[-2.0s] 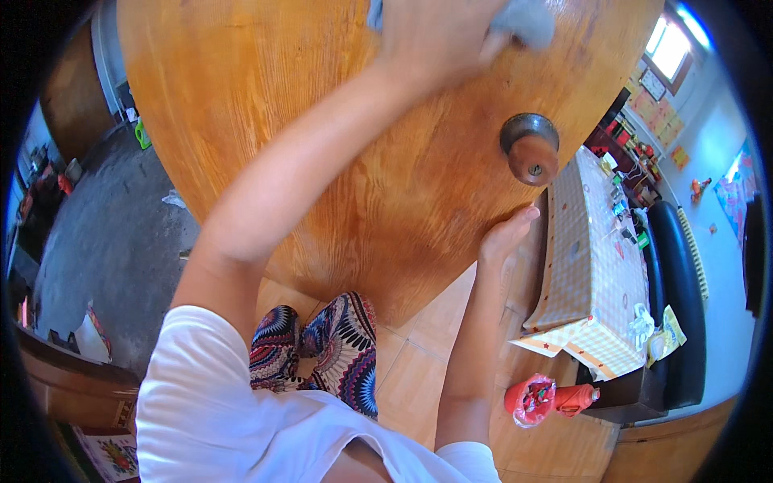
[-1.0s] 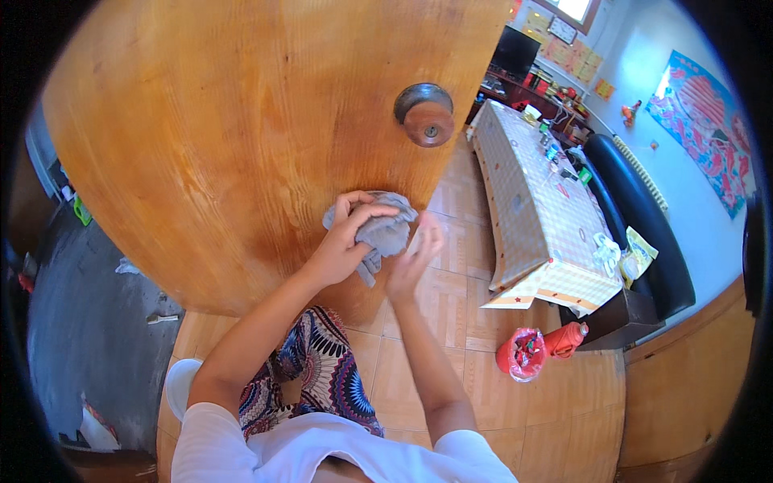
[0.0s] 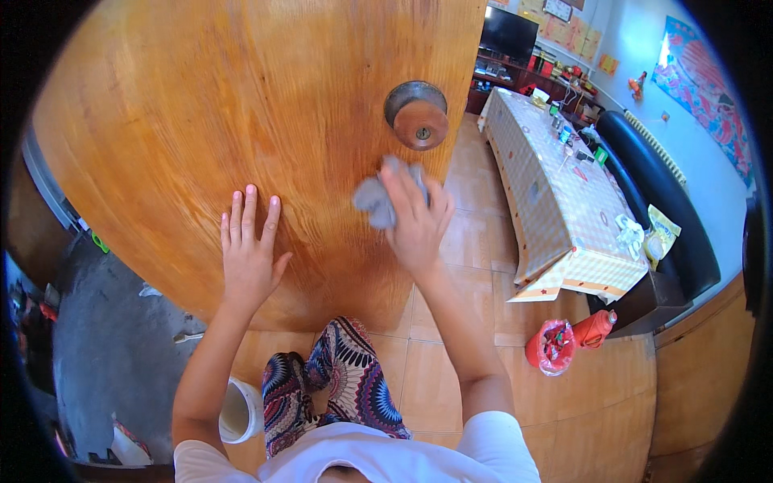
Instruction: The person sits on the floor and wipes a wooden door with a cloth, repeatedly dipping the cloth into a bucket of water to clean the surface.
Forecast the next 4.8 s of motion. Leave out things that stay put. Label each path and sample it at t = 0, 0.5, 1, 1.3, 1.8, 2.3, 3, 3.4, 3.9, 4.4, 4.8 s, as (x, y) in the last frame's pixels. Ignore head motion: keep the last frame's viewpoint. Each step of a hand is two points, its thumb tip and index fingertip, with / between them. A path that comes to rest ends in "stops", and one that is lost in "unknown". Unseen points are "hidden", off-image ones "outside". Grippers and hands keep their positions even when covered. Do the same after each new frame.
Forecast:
gray cleaning cloth: (386, 194) (396, 207) (408, 270) (449, 162) (411, 281) (423, 236) (388, 232) (347, 256) (248, 268) (235, 296) (235, 306)
right hand: (392, 205)/(379, 181) (408, 218)/(389, 199) (414, 274)/(399, 259) (447, 178)/(446, 150) (419, 290)/(408, 271) (419, 242)/(418, 223) (388, 242)/(383, 217) (423, 284)/(454, 247) (647, 330)/(650, 342) (620, 143)/(635, 136) (461, 147)/(450, 142)

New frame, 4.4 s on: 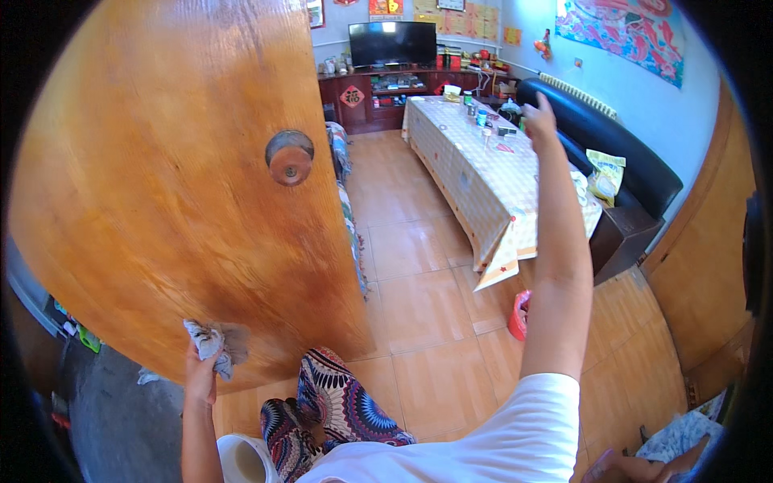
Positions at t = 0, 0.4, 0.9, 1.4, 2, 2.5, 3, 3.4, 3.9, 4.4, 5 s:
gray cleaning cloth: (215, 345) (217, 354) (162, 86) (241, 91) (238, 18) (226, 139) (276, 236) (203, 100) (257, 212) (267, 195) (235, 136)
left hand: (220, 347)/(209, 326) (220, 355)/(211, 335) (160, 101)/(139, 51) (259, 120)/(270, 71) (229, 27)/outside (219, 170)/(231, 141) (279, 261)/(281, 254) (213, 133)/(208, 104) (256, 240)/(256, 229) (270, 224)/(269, 218) (249, 166)/(252, 152)
right hand: (522, 101)/(537, 89) (365, 164)/(357, 163) (340, 171)/(340, 180) (339, 179)/(338, 187) (344, 180)/(342, 189) (349, 175)/(349, 187) (349, 175)/(348, 190) (351, 172)/(351, 188) (352, 172)/(350, 185) (356, 178)/(352, 191) (352, 180)/(346, 191)

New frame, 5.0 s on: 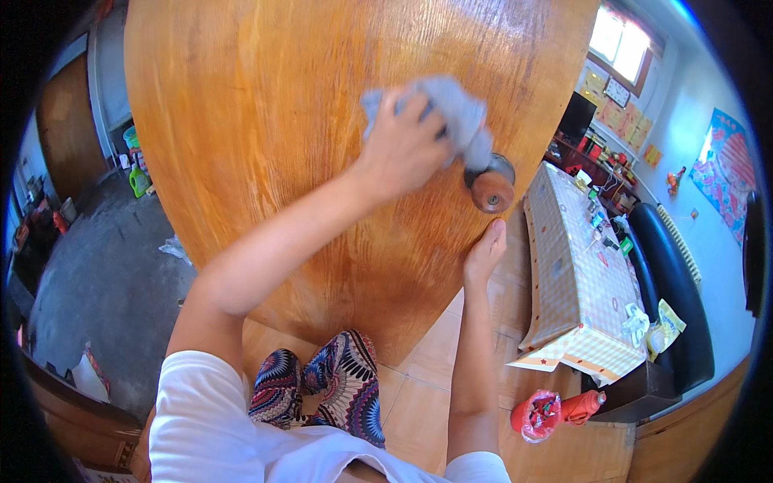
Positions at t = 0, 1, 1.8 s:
gray cleaning cloth: (441, 116) (508, 111) (574, 21)
left hand: (437, 151)/(447, 141) (479, 121)/(520, 125) (548, 24)/(565, 9)

